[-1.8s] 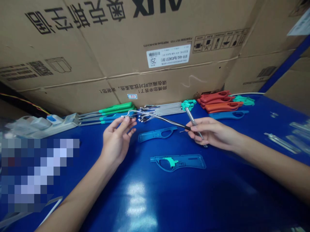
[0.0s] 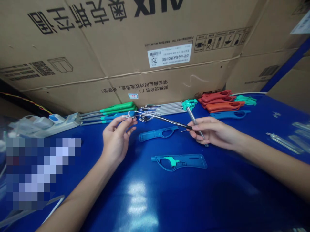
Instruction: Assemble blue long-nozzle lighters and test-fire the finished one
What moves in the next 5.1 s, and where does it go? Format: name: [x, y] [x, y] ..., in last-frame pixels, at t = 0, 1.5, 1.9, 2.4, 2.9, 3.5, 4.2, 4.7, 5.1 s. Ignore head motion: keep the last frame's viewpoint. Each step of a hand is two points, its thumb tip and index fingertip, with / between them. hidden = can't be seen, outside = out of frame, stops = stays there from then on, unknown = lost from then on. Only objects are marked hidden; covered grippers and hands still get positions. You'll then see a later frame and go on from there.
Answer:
black and white igniter wire assembly: [159, 118] [159, 118] [159, 118] [159, 118] [159, 118] [159, 118] [159, 118] [163, 126] [168, 132]
left hand: [136, 120]/[128, 119] [135, 118]/[130, 117] [134, 118]/[129, 117] [135, 118]/[128, 118] [135, 119]/[128, 118] [134, 119]/[129, 118] [136, 119]/[130, 118] [136, 121]/[131, 118] [156, 142]/[156, 133]

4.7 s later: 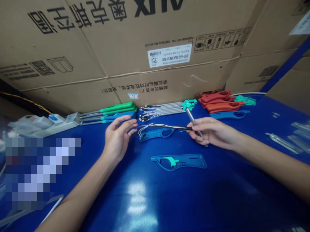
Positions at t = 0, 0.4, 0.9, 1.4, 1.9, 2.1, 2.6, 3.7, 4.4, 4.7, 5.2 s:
black and white igniter wire assembly: [163, 126] [168, 132] [168, 142] [170, 145] [169, 147] [168, 148] [164, 149] [165, 148] [167, 144] [165, 138] [163, 135]
silver metal nozzle tube: [197, 127] [199, 126] [194, 132] [198, 143] [198, 146] [199, 146] [199, 146] [197, 150] [198, 143] [203, 133] [205, 131]
left hand: [136, 121]/[131, 118] [156, 142]/[156, 133] [158, 149]/[162, 144] [157, 148]/[162, 145] [158, 149]/[163, 146] [157, 150]/[160, 147] [149, 148]/[151, 153] [156, 150]/[161, 150] [157, 148]/[160, 148] [153, 144]/[156, 144] [150, 142]/[152, 140]
right hand: [193, 130]/[190, 129] [197, 129]/[194, 131] [189, 140]/[197, 148] [195, 148]/[204, 154] [196, 150]/[202, 155] [196, 150]/[205, 155] [198, 150]/[204, 155] [200, 151]/[199, 155] [200, 146]/[197, 147] [201, 136]/[202, 137] [206, 135]/[207, 137]

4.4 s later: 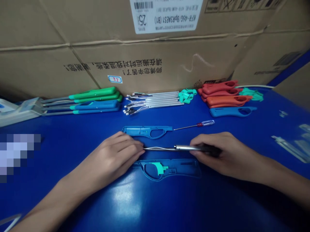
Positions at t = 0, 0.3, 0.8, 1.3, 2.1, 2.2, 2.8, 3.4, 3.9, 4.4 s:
black and white igniter wire assembly: [154, 148] [153, 141] [149, 137] [150, 138] [152, 142] [152, 143] [155, 149] [159, 158] [162, 164] [163, 166]
silver metal nozzle tube: [195, 149] [202, 136] [204, 133] [204, 136] [200, 140] [200, 142] [196, 148] [188, 155] [184, 161] [184, 162]
left hand: [140, 154]/[145, 153] [136, 149]/[140, 148] [130, 146]/[134, 144] [132, 147]/[135, 146] [133, 149]/[137, 148] [135, 149]/[139, 148] [141, 156]/[145, 154] [147, 163]/[153, 166] [155, 173]/[164, 172] [159, 174]/[166, 173]
right hand: [196, 153]/[193, 154] [199, 140]/[201, 140] [205, 138]/[207, 141] [203, 141]/[201, 143] [201, 142]/[198, 146] [201, 143]/[199, 147] [196, 151]/[191, 151] [193, 159]/[188, 160] [192, 165]/[183, 163] [191, 166]/[183, 164]

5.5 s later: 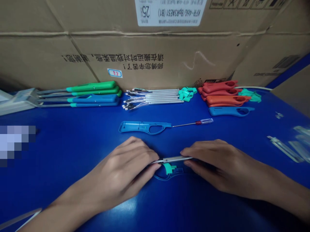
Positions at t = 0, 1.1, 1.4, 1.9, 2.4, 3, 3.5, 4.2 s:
black and white igniter wire assembly: [157, 162] [159, 161] [159, 165] [158, 164] [158, 168] [152, 165] [146, 163] [154, 149]
silver metal nozzle tube: [182, 159] [182, 157] [180, 160] [180, 160] [178, 164] [175, 173] [183, 157] [195, 142]
left hand: [154, 168]/[163, 164] [155, 168]/[162, 166] [156, 167]/[158, 172] [156, 167]/[160, 170] [158, 169]/[158, 178] [160, 176]/[158, 184] [156, 170]/[163, 159] [135, 175]/[152, 141]
right hand: [190, 163]/[180, 159] [189, 159]/[184, 159] [186, 161]/[182, 160] [186, 163]/[179, 160] [187, 165]/[179, 164] [191, 172]/[180, 174] [191, 160]/[185, 159] [200, 145]/[195, 143]

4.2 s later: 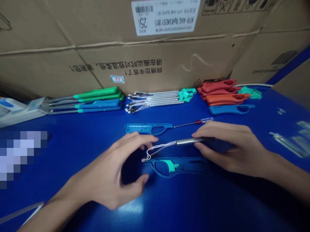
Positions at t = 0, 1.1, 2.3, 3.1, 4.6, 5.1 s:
black and white igniter wire assembly: [156, 148] [159, 129] [167, 151] [162, 153] [162, 158] [160, 158]
silver metal nozzle tube: [195, 140] [125, 146] [122, 154] [83, 179] [125, 165] [127, 164]
mint green plastic trigger: [171, 166] [171, 166] [171, 166] [171, 166] [151, 161] [155, 166]
left hand: [140, 173]/[154, 140] [132, 145]/[139, 143] [155, 170]/[161, 166] [159, 170]/[162, 150] [140, 159]/[145, 159] [144, 165]/[149, 165]
right hand: [200, 143]/[195, 140] [180, 103]/[173, 118] [185, 155]/[182, 163] [177, 163]/[168, 167] [176, 167]/[169, 167] [176, 170]/[169, 171]

